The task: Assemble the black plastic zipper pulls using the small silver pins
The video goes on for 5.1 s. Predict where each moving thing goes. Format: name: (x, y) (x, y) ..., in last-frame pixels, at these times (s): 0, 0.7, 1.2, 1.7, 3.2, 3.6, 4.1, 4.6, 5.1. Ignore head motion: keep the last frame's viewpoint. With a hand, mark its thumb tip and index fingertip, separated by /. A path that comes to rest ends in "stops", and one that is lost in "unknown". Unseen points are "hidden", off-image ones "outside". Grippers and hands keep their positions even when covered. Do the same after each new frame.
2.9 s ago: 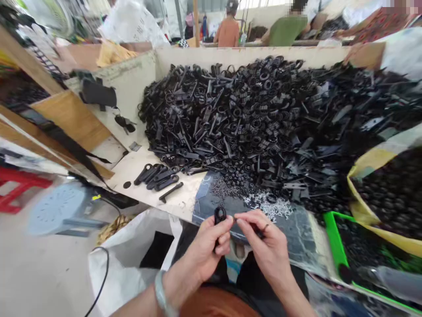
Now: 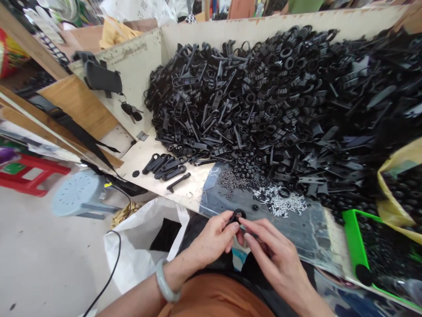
black plastic ring-ended pull: (234, 222) (234, 220) (232, 222) (231, 222) (233, 205) (239, 213) (242, 215) (239, 218) (244, 227)
thin metal pick tool: (258, 241) hidden hidden hidden hidden (272, 226) (272, 224) (270, 220) (265, 225)
flat black plastic cover strip: hidden hidden hidden hidden (253, 226) (246, 227) (247, 230) (242, 227) (240, 235)
left hand: (244, 221)/(244, 228) (242, 220)/(242, 226) (241, 220)/(238, 229) (237, 222)/(238, 224) (236, 201)/(239, 191) (242, 211)/(242, 199) (250, 215)/(249, 205) (242, 223)/(243, 205) (245, 242)/(243, 208)
right hand: (251, 238)/(240, 219) (259, 238)/(240, 224) (260, 240)/(242, 226) (255, 238)/(238, 231) (259, 215)/(251, 205) (247, 214)/(247, 210) (248, 215)/(248, 216) (245, 217)/(247, 212) (241, 227)/(240, 233)

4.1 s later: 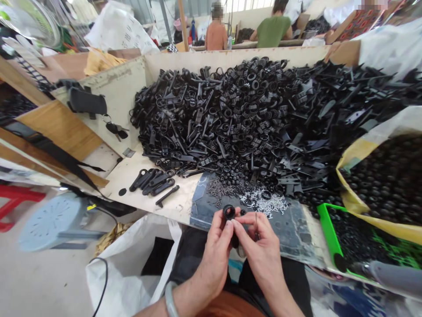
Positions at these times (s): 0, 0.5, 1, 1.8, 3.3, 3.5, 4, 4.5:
black plastic ring-ended pull: (228, 222) (227, 225) (231, 233) (226, 221) (209, 212) (206, 213) (192, 198) (175, 200)
thin metal pick tool: (256, 226) (254, 223) (249, 228) (240, 223) (233, 223) hidden hidden hidden
flat black plastic cover strip: (234, 236) (229, 233) (227, 242) (224, 230) (212, 219) (209, 219) (196, 200) (176, 204)
left hand: (234, 220)/(235, 212) (229, 229)/(230, 212) (232, 248)/(230, 215) (230, 228)/(218, 199) (212, 204)/(213, 208) (206, 203)/(209, 206) (156, 199)/(154, 191) (160, 194)/(162, 192)
right hand: (233, 221)/(235, 222) (231, 223)/(233, 218) (227, 233)/(228, 240) (221, 220)/(225, 224) (218, 226)/(215, 214) (211, 230)/(211, 220) (191, 205)/(188, 200) (174, 208)/(176, 201)

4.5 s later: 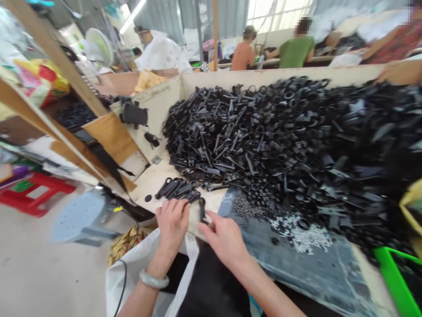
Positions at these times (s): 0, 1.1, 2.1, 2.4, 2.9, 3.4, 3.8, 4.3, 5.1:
black plastic ring-ended pull: (203, 213) (195, 205) stops
black plastic ring-ended pull: hidden (257, 255) (243, 247) (252, 239) (271, 233) (264, 225) (261, 248) (241, 256) (255, 245)
thin metal pick tool: hidden hidden (318, 223) (322, 235) (320, 242) (319, 239) (327, 252) (300, 253) (299, 180)
flat black plastic cover strip: (204, 217) (193, 207) stops
small black plastic ring: hidden hidden (283, 221) (284, 229) (282, 230) (281, 229) (285, 239) (285, 242) hidden
left hand: (188, 204)/(189, 202) (270, 260)/(277, 244) (247, 229)/(252, 231) (272, 235)/(262, 233) (285, 235)/(282, 234) (276, 226)/(273, 224) (262, 233)/(274, 233) (244, 239)/(248, 238) (270, 241)/(260, 236)
right hand: (202, 222)/(203, 214) (271, 258)/(262, 261) (287, 218)/(280, 216) (288, 229)/(279, 222) (288, 236)/(279, 230) (287, 231)/(279, 225) (291, 244)/(284, 234) (292, 248)/(285, 239) (299, 181)/(294, 180)

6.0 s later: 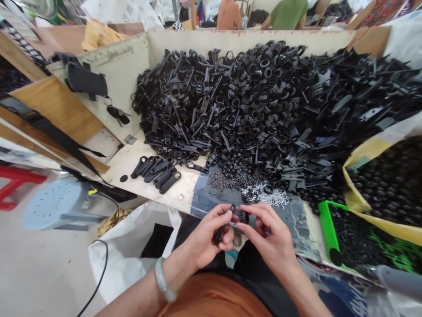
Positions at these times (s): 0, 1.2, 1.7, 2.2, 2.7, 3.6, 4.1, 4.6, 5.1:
black plastic ring-ended pull: (223, 229) (234, 234) (237, 235) (235, 241) (218, 229) (205, 200) (221, 193) (215, 193) (217, 193)
thin metal pick tool: (265, 230) (272, 246) (277, 259) (269, 249) (248, 224) (240, 206) (245, 187) (254, 186) (249, 194)
ribbed black plastic ring: (243, 217) (240, 229) (241, 232) (238, 240) (221, 221) (209, 196) (224, 192) (218, 191) (220, 192)
left hand: (235, 214)/(234, 212) (250, 238)/(251, 236) (245, 239)/(248, 239) (236, 246)/(245, 241) (229, 238)/(225, 226) (207, 201)/(208, 204) (219, 195)/(221, 195) stops
right hand: (241, 220)/(241, 208) (248, 235)/(240, 225) (251, 240)/(242, 230) (243, 243)/(237, 229) (226, 222)/(220, 213) (234, 202)/(230, 204) (239, 185)/(236, 189) (246, 183)/(238, 181) (241, 190)/(238, 196)

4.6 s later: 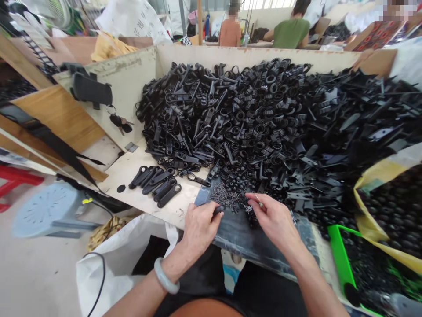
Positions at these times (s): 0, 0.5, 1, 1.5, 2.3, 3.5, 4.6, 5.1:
black plastic ring-ended pull: (217, 210) (220, 210) (209, 206) (216, 211) (214, 216) (226, 247) (232, 247) (231, 244)
thin metal pick tool: (260, 204) (254, 213) (246, 215) (243, 215) (263, 224) (269, 261) (259, 265) (258, 275)
ribbed black plastic ring: (220, 208) (223, 209) (212, 203) (219, 208) (216, 210) (227, 233) (236, 237) (236, 238)
left hand: (220, 213)/(220, 212) (220, 212)/(222, 212) (210, 208)/(213, 205) (217, 213)/(217, 216) (233, 213)/(228, 223) (247, 240)/(237, 251) (243, 270)/(243, 255) (240, 249)/(239, 256)
right hand: (250, 200)/(242, 197) (245, 209)/(242, 214) (236, 209)/(235, 214) (234, 209)/(233, 214) (238, 217)/(237, 218) (245, 246)/(243, 243) (243, 252)/(238, 255) (244, 259)/(233, 249)

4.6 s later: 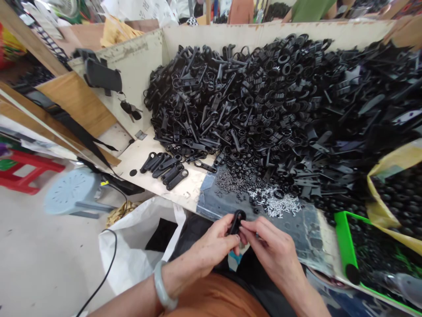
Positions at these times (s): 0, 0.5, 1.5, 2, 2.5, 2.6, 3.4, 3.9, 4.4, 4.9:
black plastic ring-ended pull: (235, 225) (235, 223) (230, 217) (231, 218) (230, 219) (229, 219) (217, 205) (224, 202) (233, 209) (236, 211)
thin metal pick tool: (260, 240) (259, 249) hidden hidden hidden hidden (306, 170) (314, 179) (261, 227) (263, 222)
flat black plastic cover strip: hidden hidden hidden hidden hidden hidden (302, 166) (291, 164) (240, 223) (240, 224)
ribbed black plastic ring: (239, 216) (239, 217) (234, 212) (235, 213) (233, 214) (232, 214) (221, 198) (224, 189) (233, 197) (236, 200)
left hand: (245, 243)/(245, 231) (243, 227)/(242, 233) (238, 220)/(239, 222) (237, 220)/(241, 219) (236, 219)/(239, 220) (235, 219)/(239, 220) (228, 203)/(225, 201) (228, 196)/(229, 191) (233, 206)/(234, 197) (243, 211)/(244, 206)
right hand: (246, 228)/(241, 232) (246, 235)/(237, 226) (255, 235)/(238, 223) (254, 233)/(239, 222) (253, 233)/(238, 222) (254, 234)/(238, 223) (303, 172)/(295, 165) (292, 170)/(284, 168) (243, 217)/(241, 213) (242, 215)/(241, 212)

